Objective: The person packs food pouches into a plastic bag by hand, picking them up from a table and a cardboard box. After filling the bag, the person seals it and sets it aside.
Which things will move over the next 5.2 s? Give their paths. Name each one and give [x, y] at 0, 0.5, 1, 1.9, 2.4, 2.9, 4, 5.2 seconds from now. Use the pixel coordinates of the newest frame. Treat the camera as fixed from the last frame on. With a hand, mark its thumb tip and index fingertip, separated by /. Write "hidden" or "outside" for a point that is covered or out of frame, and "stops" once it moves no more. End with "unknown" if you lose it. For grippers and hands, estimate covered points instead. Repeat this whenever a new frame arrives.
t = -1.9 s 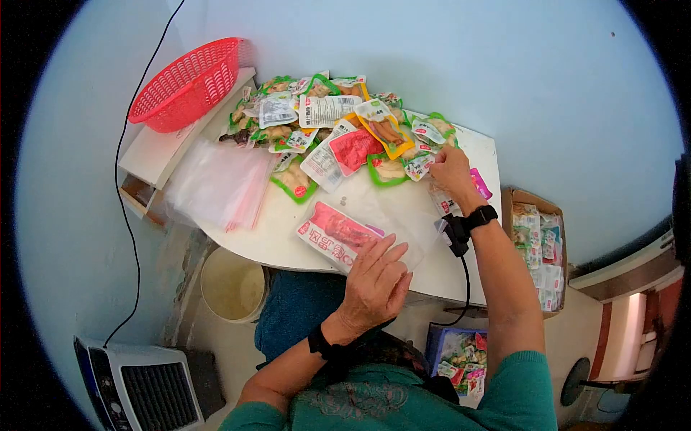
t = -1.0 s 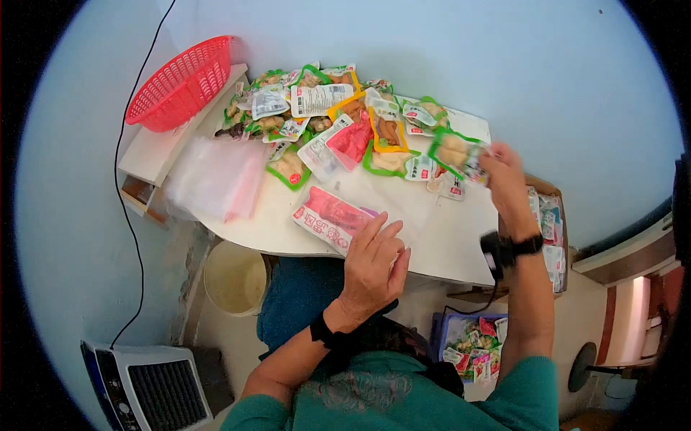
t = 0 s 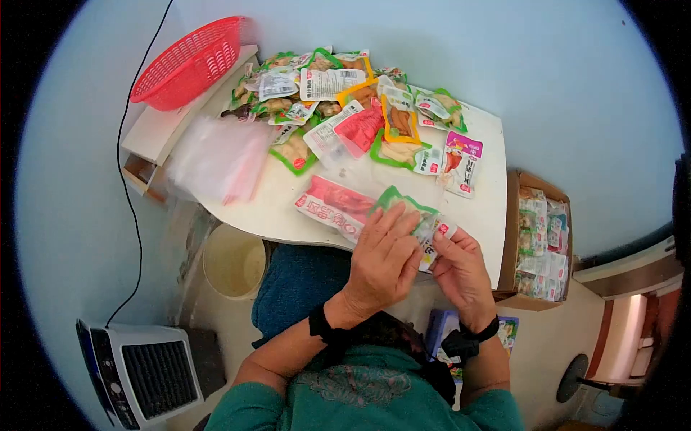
green-edged food pouch: [413, 223] [371, 210] [382, 189] [386, 188] [387, 192] [385, 197] [376, 192] [375, 192]
left hand: [417, 248]/[414, 243] [421, 253]/[416, 250] [416, 264]/[413, 256] [363, 233]/[358, 214] [356, 236]/[352, 209] [349, 234]/[345, 209] [349, 236]/[341, 205] [313, 195]/[305, 177]
right hand: [442, 234]/[430, 221] [415, 225]/[401, 218] [408, 203]/[403, 187] [413, 193]/[402, 191] [406, 199]/[402, 193] [409, 230]/[416, 203] [385, 217]/[400, 197] [468, 130]/[472, 134]

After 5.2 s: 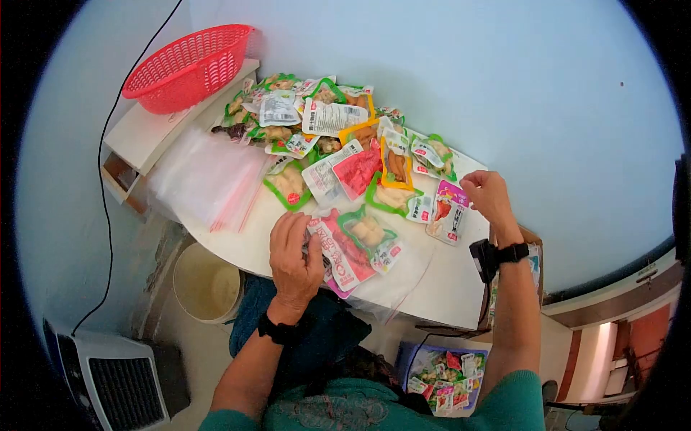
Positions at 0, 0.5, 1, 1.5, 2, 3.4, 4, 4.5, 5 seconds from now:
green-edged food pouch: [433, 156] [432, 155] [435, 158] [477, 191] [456, 284] [411, 293] [382, 242] [365, 231] [365, 236]
red and white food pouch: [340, 250] [343, 247] [342, 248] [341, 251] [351, 259] [347, 257] [346, 256] [344, 257] [338, 254]
left hand: [311, 237]/[305, 218] [315, 237]/[309, 215] [314, 237]/[309, 215] [313, 237]/[306, 218] [332, 261]/[333, 242] [405, 308]/[413, 292] [404, 315]/[416, 294] [404, 312]/[416, 297] [397, 315]/[412, 301]
right hand: [462, 182]/[465, 185] [443, 176]/[450, 165] [456, 173]/[451, 153] [495, 187]/[488, 174] [482, 275]/[486, 264] [438, 300]/[428, 284] [402, 261]/[393, 237] [394, 244]/[384, 230] [417, 280]/[418, 270]

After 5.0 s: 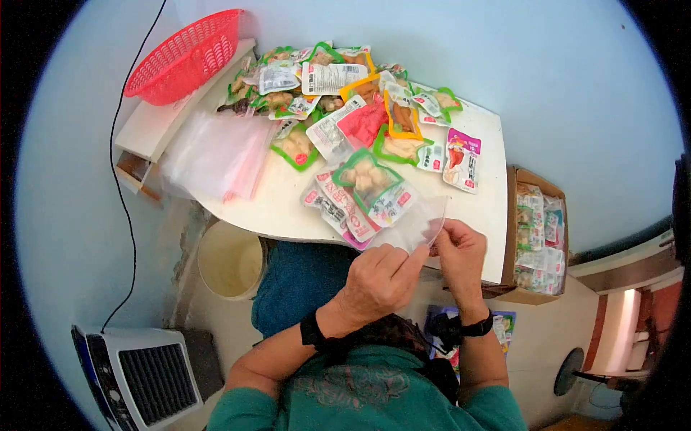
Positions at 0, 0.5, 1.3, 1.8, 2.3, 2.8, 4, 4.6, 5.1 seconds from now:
clear zip bag with food pouches: [373, 203] [375, 212] [373, 216] [363, 229] [333, 237] [267, 348] [269, 347] [273, 356] [261, 355]
green-edged food pouch: [374, 185] [375, 184] [377, 192] [373, 205] hidden hidden hidden hidden hidden
red and white food pouch: [345, 205] [345, 208] [343, 211] [334, 215] hidden hidden hidden hidden hidden
left hand: [411, 264]/[425, 246] [391, 299]/[412, 276] [380, 302]/[380, 286] [339, 308]/[341, 293] [269, 282]/[272, 268] [207, 329]/[205, 324] [236, 354]/[220, 320] [255, 344]/[248, 339] [218, 337]/[210, 330]
right hand: [431, 228]/[432, 218] [436, 201]/[442, 198] [449, 220]/[452, 218] [440, 257]/[432, 234] [436, 232]/[429, 221] [335, 316]/[329, 318] [325, 331]/[322, 331] [316, 343]/[310, 323] [305, 340]/[304, 336]

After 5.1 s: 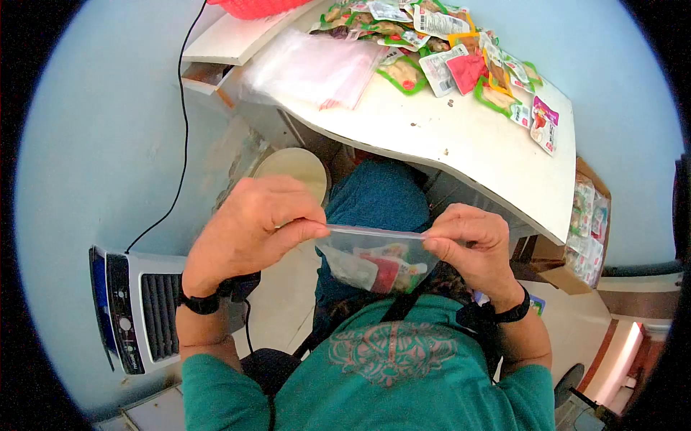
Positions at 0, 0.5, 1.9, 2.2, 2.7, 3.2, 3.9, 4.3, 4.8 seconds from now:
clear zip bag with food pouches: [375, 259] [382, 261] [389, 259] [392, 256] [393, 272] [409, 255] [618, 243] [593, 240] [590, 244]
left hand: [322, 233]/[313, 223] [375, 243]/[361, 213] [374, 229]/[366, 231] [378, 244]/[380, 242] [380, 259]/[381, 261] [375, 239]/[380, 236] [430, 225]/[426, 241] [429, 223]/[422, 242] [431, 223]/[421, 244]
right hand: [427, 244]/[426, 240] [425, 245]/[424, 241] [416, 305]/[394, 272] [422, 293]/[416, 240] [416, 293]/[408, 254] [425, 266]/[418, 247] [606, 259]/[609, 254] [585, 252]/[585, 251] [586, 247]/[584, 252]

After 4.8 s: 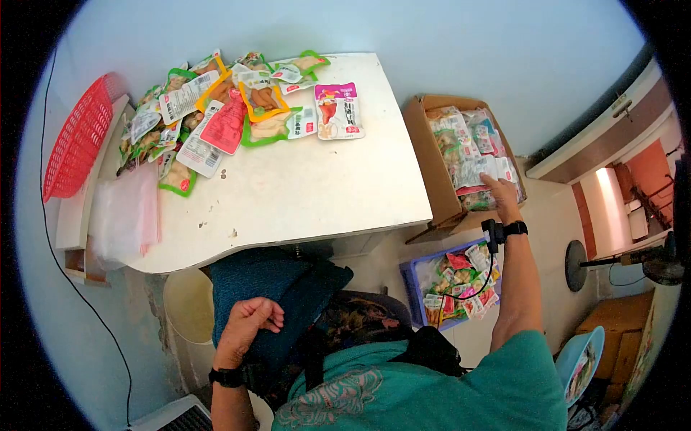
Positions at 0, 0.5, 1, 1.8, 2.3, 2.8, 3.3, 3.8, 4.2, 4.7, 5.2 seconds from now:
empty clear zip bag: hidden hidden hidden hidden hidden hidden [113, 219] [116, 211] [154, 201] [201, 192] [190, 206]
left hand: [268, 300]/[278, 318] [269, 301]/[280, 315] [270, 294]/[280, 309] [269, 297]/[280, 309] [263, 307]/[276, 314] [181, 279]/[188, 278] [163, 216]/[151, 216] [133, 213]/[134, 216] [182, 214]/[176, 205] [233, 204]/[230, 203] [184, 203]/[177, 200]
right hand: [483, 178]/[484, 182] [484, 177]/[483, 174] [467, 181]/[475, 176] [470, 202]/[470, 172] [473, 185]/[480, 166] [340, 49]/[290, 71] [282, 81]/[251, 97] [263, 102]/[239, 119] [240, 133]/[229, 159] [239, 174]/[242, 181] [245, 185]/[250, 189]

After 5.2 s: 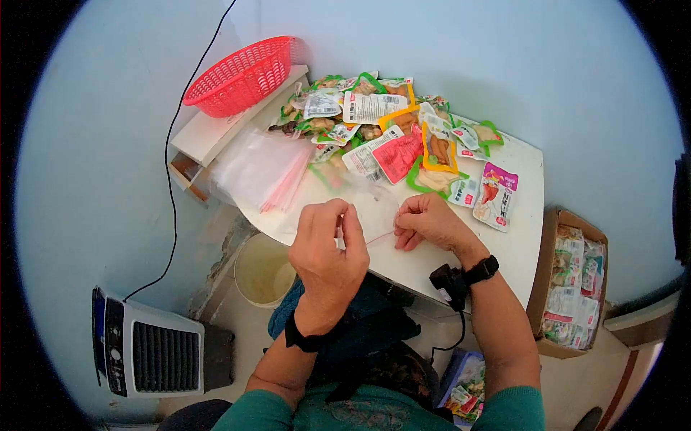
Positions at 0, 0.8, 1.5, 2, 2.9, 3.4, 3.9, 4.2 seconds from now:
empty clear zip bag: [345, 213] [346, 220] [345, 217] [332, 226] [333, 220] [335, 221] [341, 218] [358, 226]
purple and white food pouch: [496, 196] [496, 196] [496, 196] [496, 196] [496, 196] [496, 194] [509, 216] [508, 238]
left hand: [349, 213]/[347, 208] [376, 210]/[375, 208] [380, 215]/[378, 212] [374, 217]/[370, 214] [378, 219]/[373, 219] [377, 218]/[373, 217] [380, 217]/[375, 216] [396, 227]/[394, 225]
right hand: [397, 221]/[399, 227] [392, 253]/[389, 249] [449, 173]/[448, 176] [400, 180]/[409, 161] [399, 159]/[400, 142] [487, 181]/[502, 154] [518, 198]/[523, 199] [533, 233]/[530, 216]

